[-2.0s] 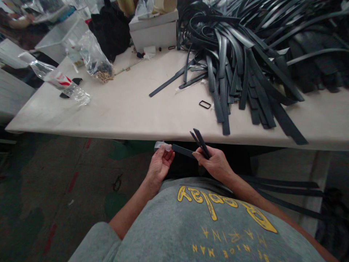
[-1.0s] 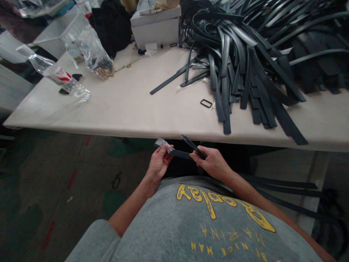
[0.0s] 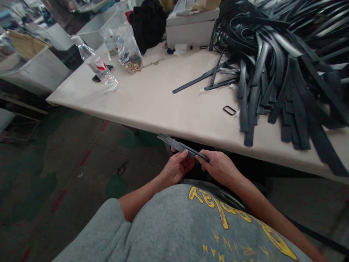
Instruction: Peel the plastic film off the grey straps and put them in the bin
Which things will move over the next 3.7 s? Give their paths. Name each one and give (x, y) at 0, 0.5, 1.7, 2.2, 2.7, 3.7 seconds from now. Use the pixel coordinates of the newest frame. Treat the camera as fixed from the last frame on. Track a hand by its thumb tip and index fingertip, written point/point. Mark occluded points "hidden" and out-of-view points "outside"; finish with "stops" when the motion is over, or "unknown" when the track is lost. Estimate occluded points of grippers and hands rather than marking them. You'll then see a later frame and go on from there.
dark grey strap: (183, 149) (180, 147) (202, 161) (191, 153) (176, 169) (283, 183)
dark grey strap: (196, 154) (194, 150) (271, 154) (203, 170) (273, 173) outside
dark grey strap: hidden hidden (285, 144) (288, 155) (291, 167) outside
clear plastic film sleeve: (170, 141) (172, 142) (185, 149) (188, 151) (176, 169) (273, 186)
left hand: (185, 149)/(185, 151) (186, 150)/(186, 152) (183, 149)/(185, 150) (193, 158)/(195, 157) (131, 147)/(135, 138) (275, 190)/(264, 189)
right hand: (199, 157)/(205, 167) (197, 157)/(203, 167) (240, 159)/(229, 151) (205, 167)/(196, 165) (245, 184)/(239, 186) outside/(327, 173)

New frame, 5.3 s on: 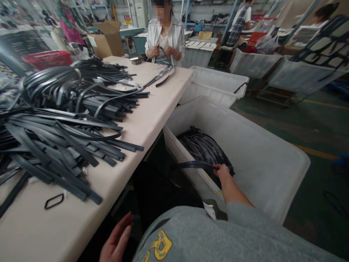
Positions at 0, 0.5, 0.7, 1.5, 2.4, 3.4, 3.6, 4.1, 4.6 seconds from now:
dark grey strap: hidden (151, 155) (104, 216) (97, 224) (118, 205) outside outside (101, 217) (131, 228)
dark grey strap: hidden hidden hidden (110, 206) (128, 193) (66, 234) (68, 235) (125, 196) (153, 212)
clear plastic film sleeve: hidden hidden hidden hidden outside (70, 248) (64, 241) (52, 229) (58, 224)
left hand: (131, 227)/(131, 215) (126, 218)/(125, 203) (111, 218)/(112, 210) (33, 244)/(56, 229) outside outside outside/(99, 244) (95, 238)/(105, 233) (101, 227)/(110, 222)
right hand: (217, 153)/(216, 154) (150, 168)/(150, 177) (102, 237)/(119, 239) (104, 226)/(117, 231) (123, 208)/(132, 215) (64, 255)/(73, 258) (64, 258)/(76, 258) (112, 216)/(122, 221) (144, 222)/(156, 231)

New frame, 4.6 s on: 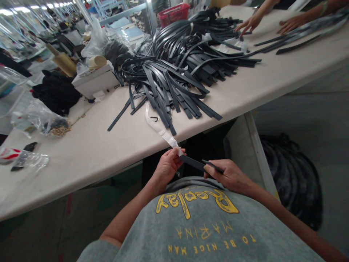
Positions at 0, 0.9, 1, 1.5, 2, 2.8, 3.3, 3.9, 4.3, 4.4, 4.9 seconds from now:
dark grey strap: (192, 162) (174, 149) (176, 155) (163, 155) (128, 190) (143, 172) (148, 168) (158, 167) (149, 171) (143, 170) (143, 191)
dark grey strap: (213, 167) (196, 156) (203, 162) (187, 162) (171, 162) (152, 163) (164, 158) (159, 146) (162, 175) (155, 174) (167, 162)
clear plastic film sleeve: (160, 130) (147, 131) (143, 133) (142, 134) (115, 210) (129, 176) (130, 173) (141, 170) (143, 170) (140, 170) (140, 192)
left hand: (177, 147)/(179, 150) (181, 155)/(185, 154) (171, 151)/(175, 151) (171, 160)/(174, 157) (130, 189)/(125, 190) (137, 173)/(137, 176) (135, 171)/(135, 173) (145, 169)/(145, 171) (146, 170)/(147, 171) (148, 171)/(148, 170) (109, 197)/(111, 190)
right hand: (205, 166)/(207, 179) (189, 159)/(194, 171) (193, 164)/(198, 176) (177, 164)/(184, 174) (148, 179)/(152, 185) (148, 169)/(159, 174) (157, 164)/(168, 170) (153, 152)/(156, 158) (158, 172)/(148, 177) (154, 172)/(145, 177) (160, 174)/(159, 180)

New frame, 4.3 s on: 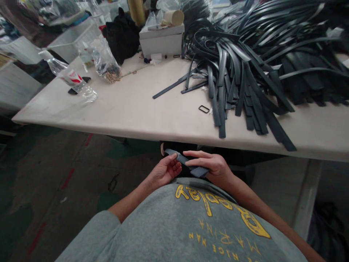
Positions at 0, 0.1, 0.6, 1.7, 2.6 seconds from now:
dark grey strap: (181, 158) (176, 154) (163, 170) (219, 159) hidden
dark grey strap: (200, 172) (190, 166) (210, 162) (271, 143) hidden
clear plastic film sleeve: (172, 153) (173, 152) (160, 170) (214, 164) outside
left hand: (175, 155)/(176, 156) (177, 157)/(177, 156) (128, 155)/(131, 150) (218, 159)/(220, 148) (215, 161)/(214, 152)
right hand: (194, 166)/(184, 165) (188, 163)/(179, 163) (197, 170)/(192, 173) (250, 144)/(236, 141) unknown

